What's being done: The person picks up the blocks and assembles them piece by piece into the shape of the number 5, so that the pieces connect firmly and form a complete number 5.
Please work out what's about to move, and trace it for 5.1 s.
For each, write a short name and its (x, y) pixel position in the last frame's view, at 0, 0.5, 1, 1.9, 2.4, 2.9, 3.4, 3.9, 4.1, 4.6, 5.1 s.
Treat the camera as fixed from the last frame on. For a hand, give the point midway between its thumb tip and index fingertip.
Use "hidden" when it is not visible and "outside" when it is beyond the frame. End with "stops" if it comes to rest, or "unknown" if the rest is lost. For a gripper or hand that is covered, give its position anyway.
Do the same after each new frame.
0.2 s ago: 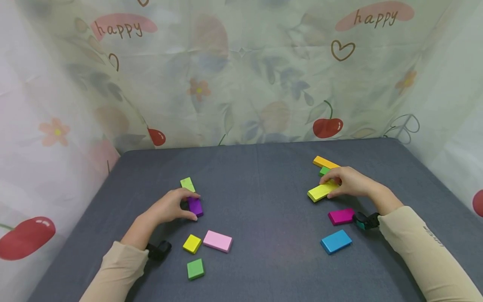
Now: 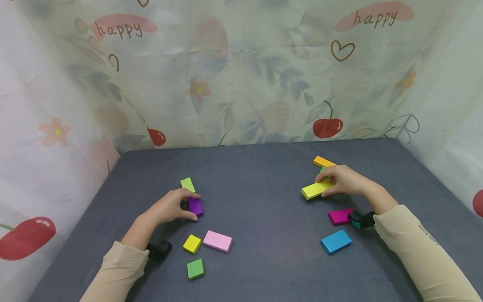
long yellow block: (317, 189) (297, 183) (279, 182) (267, 179) (267, 174) stops
purple block: (195, 206) (195, 206) (195, 206) (195, 206) (195, 206) (195, 206) (195, 206) (206, 201) (214, 195) (237, 186) (244, 182)
right hand: (316, 189) (297, 184) (279, 182) (266, 178) (265, 174) (273, 170) (277, 171) stops

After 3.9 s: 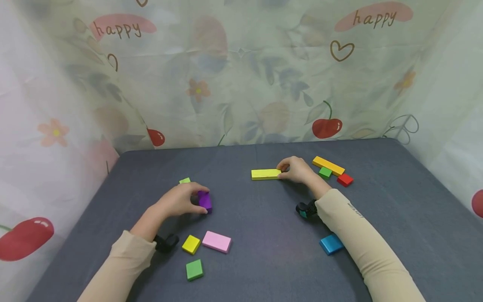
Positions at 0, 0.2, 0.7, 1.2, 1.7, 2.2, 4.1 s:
purple block: (205, 201) (213, 196) (237, 186) (243, 183) (246, 181) stops
left hand: (210, 200) (217, 195) (240, 185) (247, 182) (249, 180) stops

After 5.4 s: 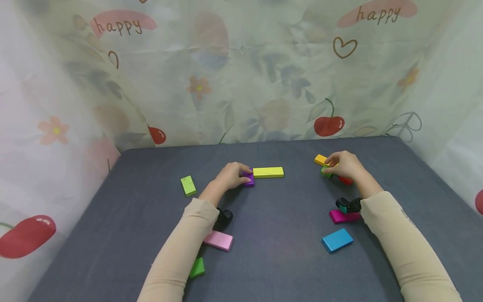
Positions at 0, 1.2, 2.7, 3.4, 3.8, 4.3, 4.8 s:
small green square block: (327, 171) (327, 173) (297, 173) (290, 172) stops
right hand: (321, 167) (324, 173) (295, 172) (289, 171) stops

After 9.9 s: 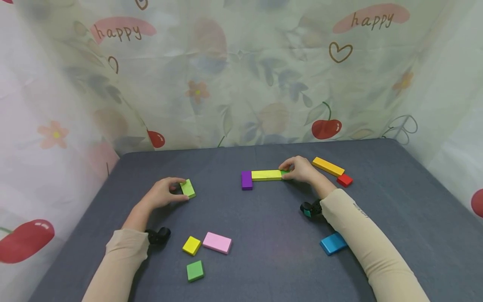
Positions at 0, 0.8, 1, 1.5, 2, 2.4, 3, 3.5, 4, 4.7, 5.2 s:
lime green block: (188, 189) (190, 189) (196, 187) (219, 192) (232, 198) (240, 199) (249, 198) stops
left hand: (189, 188) (191, 187) (197, 187) (220, 192) (232, 198) (240, 198) (248, 200) stops

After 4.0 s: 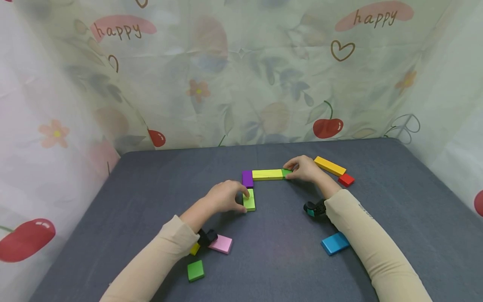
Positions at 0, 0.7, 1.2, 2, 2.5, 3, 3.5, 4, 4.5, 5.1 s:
left hand: (248, 203) (247, 201) (247, 199) (248, 190) stops

